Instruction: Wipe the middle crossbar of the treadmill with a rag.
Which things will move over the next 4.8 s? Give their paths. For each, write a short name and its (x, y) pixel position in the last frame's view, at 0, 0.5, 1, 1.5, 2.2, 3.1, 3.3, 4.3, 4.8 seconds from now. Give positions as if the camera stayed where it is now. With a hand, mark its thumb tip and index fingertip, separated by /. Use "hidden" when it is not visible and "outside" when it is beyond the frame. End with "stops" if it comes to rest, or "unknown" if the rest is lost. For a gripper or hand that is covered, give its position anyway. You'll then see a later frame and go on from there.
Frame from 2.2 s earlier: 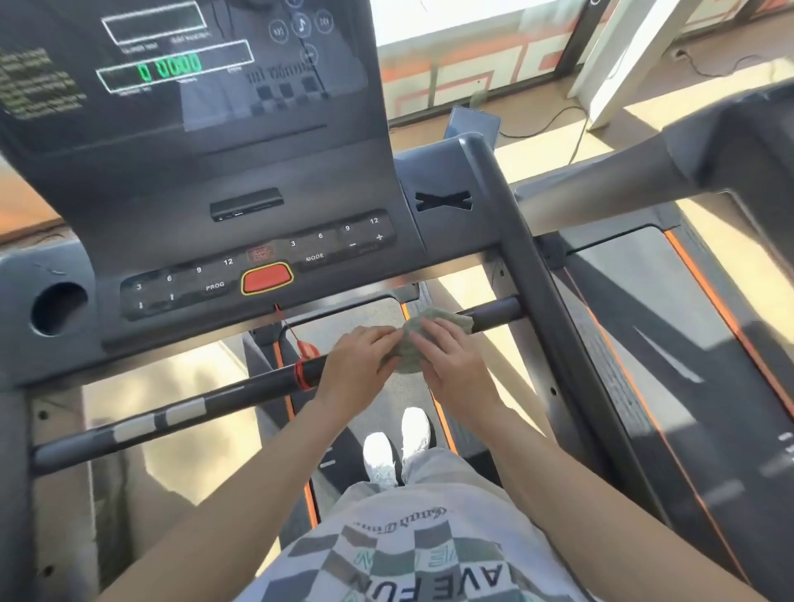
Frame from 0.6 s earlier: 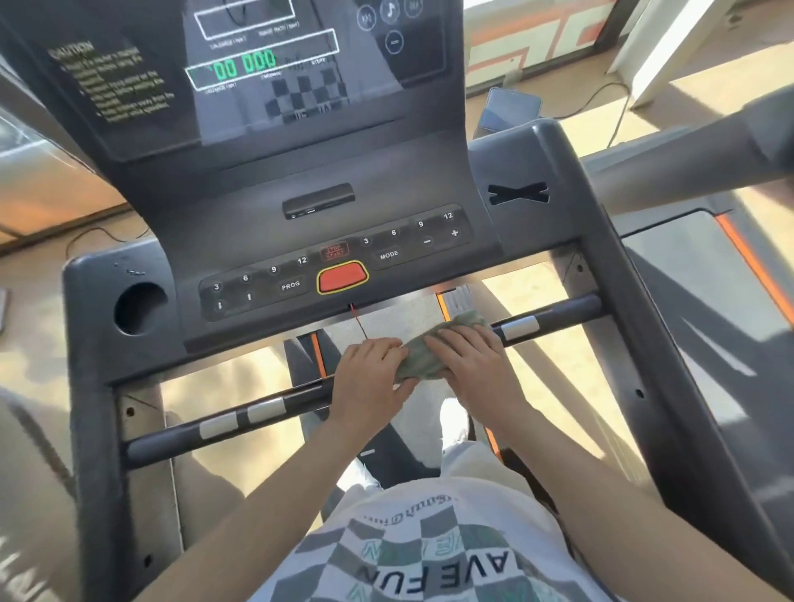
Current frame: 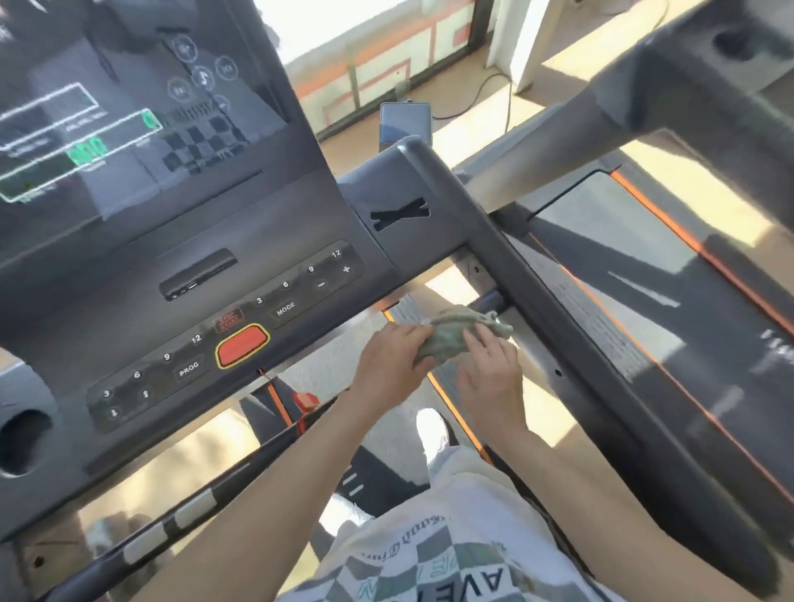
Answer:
green striped rag: (457, 333) (459, 332) (464, 329) (461, 329) (353, 404) (231, 496) (232, 497) (236, 488) (155, 544)
left hand: (432, 354)/(429, 326) (466, 312)/(469, 297) (500, 300)/(481, 290) (469, 321)/(459, 312) (342, 408)/(340, 389) (184, 518)/(189, 508) (185, 523)/(178, 500) (234, 504)/(216, 476) (154, 562)/(126, 543)
right hand: (464, 370)/(467, 333) (471, 337)/(471, 315) (492, 315)/(488, 309) (475, 328)/(463, 322) (359, 414)/(346, 416) (256, 481)/(245, 461) (246, 486)/(235, 455) (242, 491)/(222, 470) (167, 547)/(148, 533)

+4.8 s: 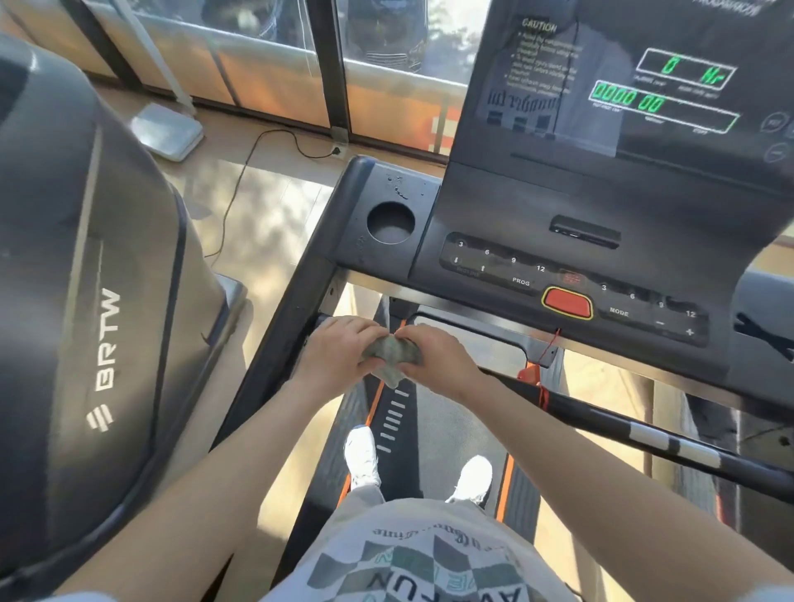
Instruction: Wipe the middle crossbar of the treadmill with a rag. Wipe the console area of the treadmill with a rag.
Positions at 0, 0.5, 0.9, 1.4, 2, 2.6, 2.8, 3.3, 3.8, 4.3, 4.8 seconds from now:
green striped rag: (391, 355) (429, 364) (446, 371) (372, 346) (377, 347) (386, 353) (435, 373) (500, 395) (460, 353) (372, 250) (360, 243)
left hand: (379, 363)/(378, 335) (415, 376)/(413, 345) (424, 374)/(430, 352) (359, 366)/(356, 360) (332, 341)/(337, 335) (361, 342)/(376, 340) (417, 359)/(428, 358) (518, 412)/(500, 405) (451, 355)/(434, 364) (346, 241)/(332, 232) (343, 264)/(344, 246)
right hand: (398, 365)/(394, 345) (438, 379)/(435, 358) (457, 383)/(454, 363) (397, 350)/(385, 326) (357, 324)/(335, 316) (396, 362)/(380, 341) (444, 381)/(426, 356) (523, 404)/(502, 391) (490, 344)/(482, 343) (410, 238)/(397, 225) (367, 280)/(360, 256)

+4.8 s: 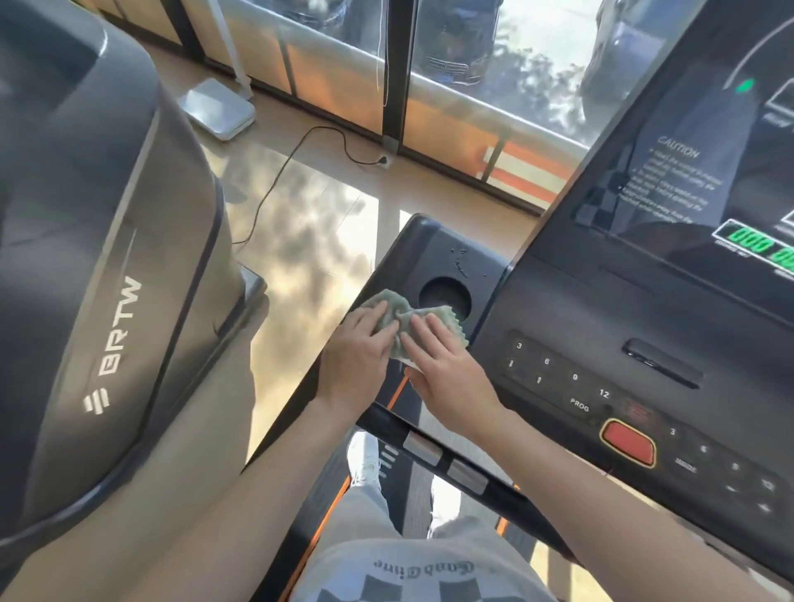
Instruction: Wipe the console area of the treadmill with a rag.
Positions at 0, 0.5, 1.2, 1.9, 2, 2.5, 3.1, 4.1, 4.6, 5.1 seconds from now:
green striped rag: (409, 323) (423, 250) (446, 293) (440, 306) (439, 307) (407, 290) (433, 310) (416, 238) (465, 241) (357, 266)
left hand: (386, 341)/(391, 321) (406, 265)/(415, 242) (426, 315)/(434, 311) (423, 328)/(432, 316) (422, 333)/(434, 318) (379, 356)/(368, 298) (375, 350)/(371, 299) (374, 349)/(370, 301) (371, 351)/(367, 304) (326, 328)/(323, 298)
right hand: (409, 367)/(406, 336) (422, 283)/(429, 246) (448, 339)/(459, 311) (436, 349)/(442, 323) (434, 357)/(439, 325) (381, 328)/(399, 283) (427, 356)/(433, 314) (396, 293)/(406, 247) (439, 283)/(452, 253) (360, 325)/(347, 275)

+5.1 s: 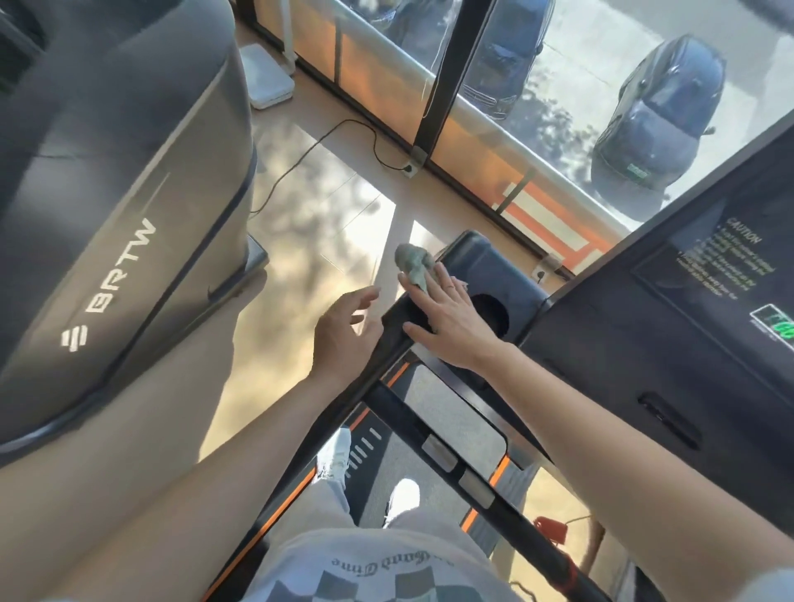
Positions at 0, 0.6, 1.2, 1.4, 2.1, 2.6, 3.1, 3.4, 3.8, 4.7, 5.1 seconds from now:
green striped rag: (416, 266) (397, 337) (349, 384) (331, 400) (247, 484) (148, 594) outside outside outside outside outside
left hand: (373, 317)/(376, 288) (391, 333)/(401, 312) (330, 401)/(332, 380) (311, 416)/(313, 400) (215, 490)/(221, 483) outside/(118, 598) outside outside outside/(123, 590) outside outside
right hand: (405, 322)/(402, 272) (416, 349)/(406, 321) (374, 399)/(357, 384) (354, 414)/(341, 396) (263, 510)/(253, 488) outside outside outside outside outside outside

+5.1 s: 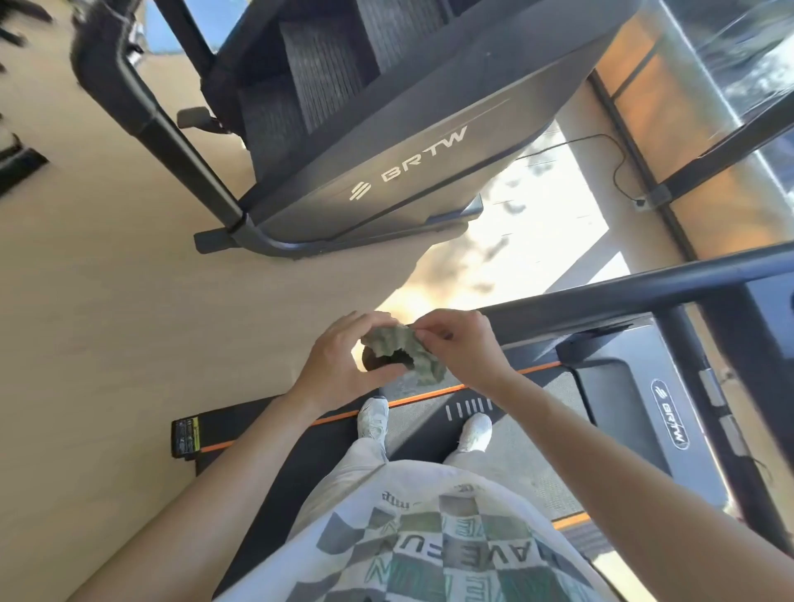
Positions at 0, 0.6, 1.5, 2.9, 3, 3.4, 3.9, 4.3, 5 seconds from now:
green striped rag: (404, 349) (406, 350) (398, 269) (408, 344) (423, 339) (506, 321) (550, 329) (578, 323) (645, 303)
left hand: (401, 363)/(396, 328) (401, 300)/(399, 318) (331, 292)/(339, 287) (407, 366)/(394, 315) (415, 357)/(413, 312) (482, 339)/(490, 293) (535, 326)/(567, 295) (585, 329)/(612, 293) (648, 313)/(688, 283)
right hand: (423, 333)/(415, 332) (436, 332)/(430, 331) (457, 279)/(444, 265) (401, 366)/(418, 323) (423, 361)/(439, 318) (487, 349)/(514, 304) (523, 356)/(543, 338) (577, 323)/(587, 323) (649, 311)/(651, 304)

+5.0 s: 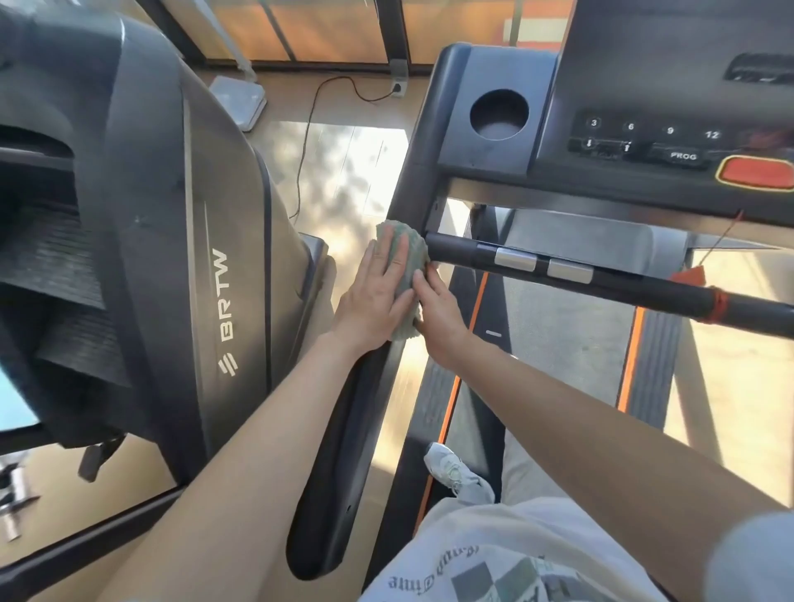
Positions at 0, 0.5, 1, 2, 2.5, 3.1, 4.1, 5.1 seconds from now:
green striped rag: (403, 273) (391, 336) (361, 442) (311, 537) (313, 536) (318, 511) (367, 343) (407, 201)
left hand: (411, 282)/(401, 230) (387, 358)/(373, 306) (355, 473)/(336, 422) (291, 569)/(293, 529) (281, 535)/(305, 527) (301, 507)/(306, 479) (361, 330)/(356, 319) (403, 182)/(402, 183)
right hand: (413, 274)/(414, 256) (392, 338)/(402, 311) (354, 450)/(362, 419) (334, 560)/(303, 518) (291, 535)/(291, 486) (317, 487)/(313, 472) (360, 304)/(356, 309) (407, 164)/(399, 168)

